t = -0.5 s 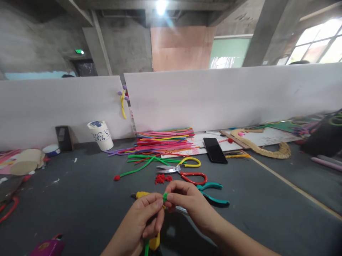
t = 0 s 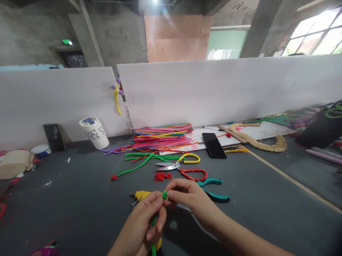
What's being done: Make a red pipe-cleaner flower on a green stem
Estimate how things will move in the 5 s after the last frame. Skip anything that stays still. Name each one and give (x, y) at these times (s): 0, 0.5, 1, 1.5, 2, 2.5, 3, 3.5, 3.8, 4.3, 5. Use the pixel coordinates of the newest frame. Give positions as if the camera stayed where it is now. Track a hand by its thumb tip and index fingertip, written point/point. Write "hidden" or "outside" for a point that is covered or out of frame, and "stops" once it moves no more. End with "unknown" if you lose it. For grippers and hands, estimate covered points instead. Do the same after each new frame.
green pipe cleaner: (154, 223) (162, 251) (163, 252) (158, 236) (154, 235) (152, 237) (153, 241) (145, 242) (146, 243) (147, 242) outside
left hand: (166, 193)/(166, 204) (166, 196)/(165, 210) (166, 197)/(165, 216) (166, 196)/(169, 212) (167, 204)/(167, 217) (167, 200)/(168, 213) (169, 201)/(169, 211) (167, 203)/(170, 219) (169, 205)/(170, 220) (168, 203)/(168, 218) (168, 201)/(169, 215)
right hand: (164, 193)/(166, 195) (164, 200)/(166, 201) (162, 201)/(167, 203) (163, 202)/(168, 200) (166, 204)/(168, 205) (166, 201)/(164, 199) (168, 203)/(171, 202) (164, 210)/(168, 205) (165, 208)/(170, 206) (167, 211)/(168, 205) (168, 197)/(167, 197)

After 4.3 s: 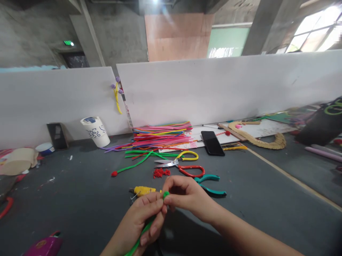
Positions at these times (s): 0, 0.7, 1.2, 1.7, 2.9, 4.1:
green pipe cleaner: (144, 230) (140, 246) (139, 248) (136, 245) (169, 228) (142, 207)
left hand: (164, 195)/(165, 210) (164, 194)/(166, 207) (166, 198)/(167, 213) (165, 193)/(165, 205) (158, 187)/(156, 190) (116, 174)/(117, 170)
right hand: (162, 202)/(165, 197) (164, 190)/(164, 190) (167, 202)/(156, 199) (166, 197)/(156, 195) (152, 209)/(148, 225) (155, 239)/(153, 254)

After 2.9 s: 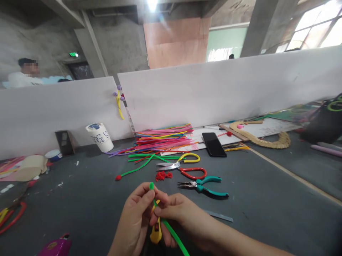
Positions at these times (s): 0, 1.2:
green pipe cleaner: (169, 228) (144, 209)
left hand: (158, 189)/(157, 192) (120, 177)/(120, 174)
right hand: (153, 210)/(151, 226) (157, 239)/(156, 253)

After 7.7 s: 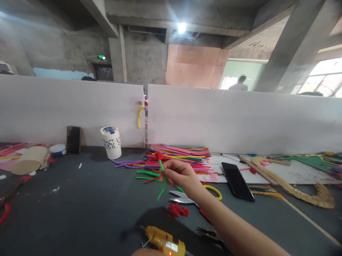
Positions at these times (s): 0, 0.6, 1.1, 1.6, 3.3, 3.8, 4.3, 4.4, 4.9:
green stem with red flower: (165, 176) (158, 172) (155, 187) (160, 187) stops
right hand: (162, 171)/(162, 173) (155, 174)/(155, 175) (145, 193)/(145, 189) outside outside outside outside outside outside

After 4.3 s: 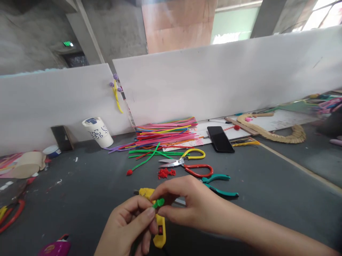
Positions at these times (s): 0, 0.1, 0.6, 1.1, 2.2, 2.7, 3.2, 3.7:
green pipe cleaner: (157, 205) (138, 244) (145, 241) (148, 245) (121, 230) outside (142, 230) (142, 221)
yellow hot glue gun: (153, 197) (153, 197) (153, 197) (153, 197) (156, 201) (162, 193) (185, 167) (200, 190)
left hand: (163, 202)/(154, 217) (163, 202)/(156, 217) (165, 203)/(160, 217) (166, 205)/(165, 218) (137, 181)/(140, 187) (120, 199)/(125, 205) (159, 189)/(155, 193) (157, 185)/(155, 197)
right hand: (161, 213)/(150, 205) (160, 210)/(154, 208) (161, 204)/(159, 201) (161, 210)/(158, 208) (150, 223)/(164, 221) (170, 210)/(173, 206) (182, 189)/(175, 184) (185, 195)/(183, 199)

